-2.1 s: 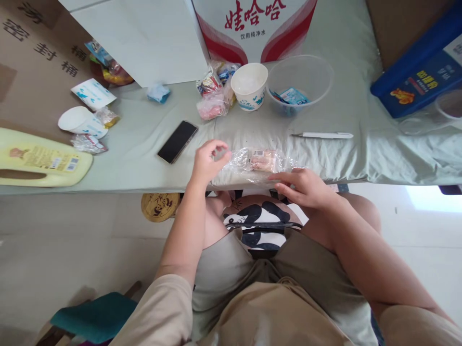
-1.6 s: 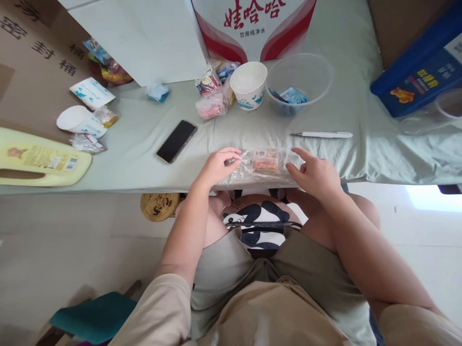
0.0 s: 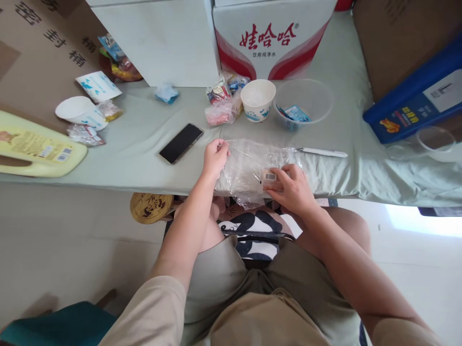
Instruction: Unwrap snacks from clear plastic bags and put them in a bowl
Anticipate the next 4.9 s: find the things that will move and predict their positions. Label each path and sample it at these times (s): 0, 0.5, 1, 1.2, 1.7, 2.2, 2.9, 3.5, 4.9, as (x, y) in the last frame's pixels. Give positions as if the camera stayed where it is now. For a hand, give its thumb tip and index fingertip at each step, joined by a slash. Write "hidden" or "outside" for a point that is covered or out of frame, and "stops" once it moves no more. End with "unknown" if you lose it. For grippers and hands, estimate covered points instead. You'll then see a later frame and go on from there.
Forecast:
clear plastic wrap: (254, 171) (266, 168) (257, 166) (256, 166) (264, 162) (263, 162) (268, 173) (259, 169) (267, 172)
small snack packet with barcode: (272, 179) (320, 141) (297, 109) stops
left hand: (227, 143)/(228, 147) (231, 141)/(232, 146) (231, 139)/(233, 139) (231, 141)/(227, 128) (240, 167)/(243, 167) (232, 156)/(229, 161) (219, 170)/(217, 167) (218, 156)/(219, 161) (239, 155)/(237, 151)
right hand: (269, 186)/(269, 170) (308, 148)/(321, 131) (285, 168)/(282, 160) (282, 186)/(281, 175) (283, 187)/(281, 182) (303, 172)/(300, 173) (313, 179)/(305, 177) (295, 180)/(291, 191) (307, 183)/(302, 163)

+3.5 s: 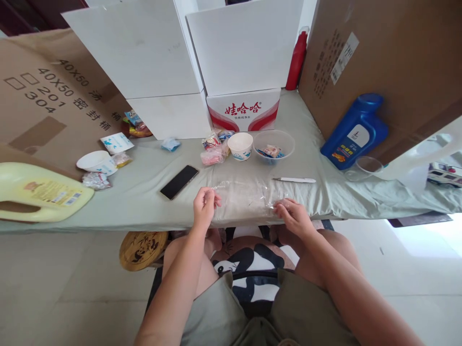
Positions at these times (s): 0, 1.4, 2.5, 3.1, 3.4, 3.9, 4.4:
clear plastic wrap: (247, 198) (257, 201) (255, 196) (254, 196) (254, 200) (255, 191) (254, 194)
left hand: (213, 190)/(214, 194) (231, 188)/(230, 185) (250, 197)/(251, 193) (240, 186)/(238, 196) (244, 188)/(239, 192) (251, 188)/(247, 186) (241, 186)/(238, 192)
right hand: (278, 205)/(277, 215) (291, 208)/(284, 190) (258, 198)/(256, 191) (272, 190)/(271, 191) (261, 194)/(266, 178) (261, 191)/(263, 191) (271, 185)/(268, 191)

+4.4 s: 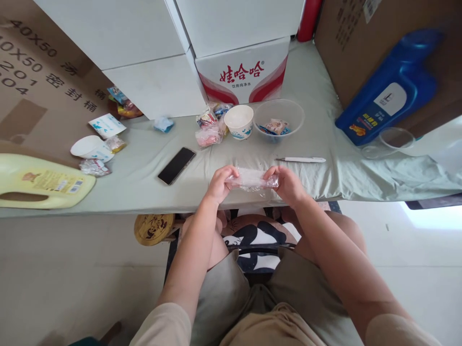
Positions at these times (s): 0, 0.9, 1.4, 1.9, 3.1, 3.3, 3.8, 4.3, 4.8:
clear plastic wrap: (252, 179) (218, 155) hidden hidden hidden hidden hidden hidden hidden
clear plastic wrap: (209, 136) (209, 136) (209, 136) (209, 136) (248, 174) (249, 172) (258, 176) (260, 184) (258, 167)
pink snack packet: (207, 138) (207, 138) (207, 138) (207, 138) (248, 176) (249, 174) (258, 178) (259, 185) (257, 167)
left hand: (237, 170)/(235, 176) (220, 151)/(213, 151) (243, 123)/(245, 117) (238, 111)/(239, 110) (234, 169)/(239, 166) (237, 169)/(240, 164) (254, 172)/(252, 159) (256, 194)/(259, 167) (251, 168)/(236, 152)
right hand: (271, 169)/(268, 175) (263, 170)/(262, 169) (253, 173)/(248, 175) (250, 175)/(242, 176) (260, 182)/(253, 166) (261, 183)/(253, 169) (259, 176)/(263, 167) (258, 185)/(257, 163) (263, 169)/(265, 168)

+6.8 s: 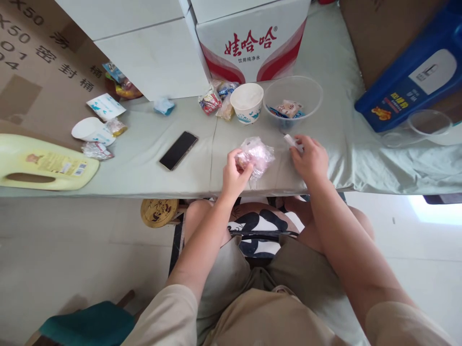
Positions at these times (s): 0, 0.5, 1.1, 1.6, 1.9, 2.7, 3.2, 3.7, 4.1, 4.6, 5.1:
clear plastic wrap: (256, 157) (242, 156) (243, 158) (236, 176) (245, 181) (244, 174) (244, 163) (245, 163) (245, 163) (240, 166) (254, 167)
pink snack packet: (255, 158) (247, 159) (247, 160) (248, 163) (245, 162) (247, 152) (288, 111) (303, 103) stops
left hand: (253, 163)/(242, 152) (234, 155)/(221, 143) (224, 163)/(224, 163) (210, 166)/(206, 167) (233, 169)/(229, 173) (221, 157)/(217, 163) (219, 156)/(218, 161) (220, 156)/(216, 161) (221, 156)/(220, 160) (204, 159)/(200, 152) (216, 169)/(222, 173)
right hand: (293, 147)/(293, 138) (264, 166)/(255, 148) (269, 163)/(263, 157) (264, 179)/(259, 172) (250, 173)/(238, 156) (246, 157)/(245, 149) (273, 123)/(273, 125) unknown

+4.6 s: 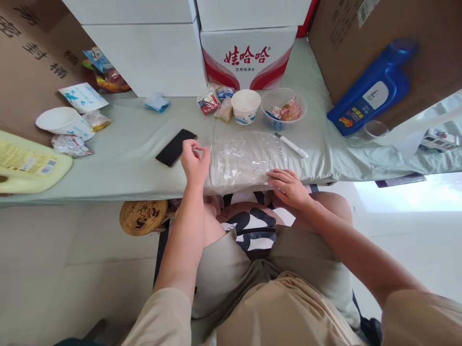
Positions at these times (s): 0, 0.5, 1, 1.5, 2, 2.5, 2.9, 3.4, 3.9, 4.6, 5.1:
clear plastic wrap: (244, 161) (259, 160) (262, 160) (260, 166) (263, 167) (264, 178) (252, 161) (264, 166) (261, 182) (257, 172) (260, 171)
left hand: (211, 154)/(206, 147) (224, 162)/(228, 167) (232, 165)/(236, 170) (227, 163)/(229, 171) (232, 168)/(229, 166) (242, 171)/(244, 157) (225, 153)/(228, 144) (243, 162)/(248, 156) (245, 162)/(245, 169) (243, 170)/(239, 148) (246, 169)/(249, 163)
right hand: (275, 188)/(266, 185) (290, 176)/(287, 172) (292, 172)/(292, 171) (299, 165)/(292, 170) (295, 171)/(296, 157) (276, 178)/(273, 159) (263, 174)/(266, 174) (268, 173)/(264, 151) (272, 174)/(274, 175) (266, 175)/(270, 156) (265, 170)/(264, 168)

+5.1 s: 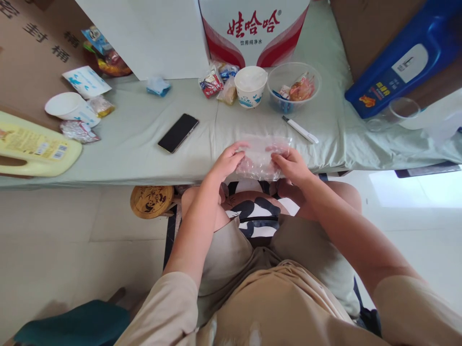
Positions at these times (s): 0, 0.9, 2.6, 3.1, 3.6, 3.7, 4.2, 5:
clear plastic wrap: (261, 157) (266, 135) hidden hidden hidden hidden hidden hidden
white paper cup with blue print: (250, 86) (250, 86) (250, 86) (250, 86) (250, 96) (251, 103) (254, 106) (254, 106)
yellow snack in clear plastic: (227, 92) (227, 92) hidden (224, 92) (220, 101) (220, 103) (223, 146) (255, 156)
left hand: (247, 155)/(251, 148) (257, 141)/(250, 137) unknown
right hand: (267, 155)/(266, 153) (275, 142)/(277, 142) (261, 142)/(256, 144) (263, 144)/(259, 147) (263, 143)/(258, 146) (263, 145)/(258, 147) (262, 151)/(255, 151) (259, 158)/(260, 142)

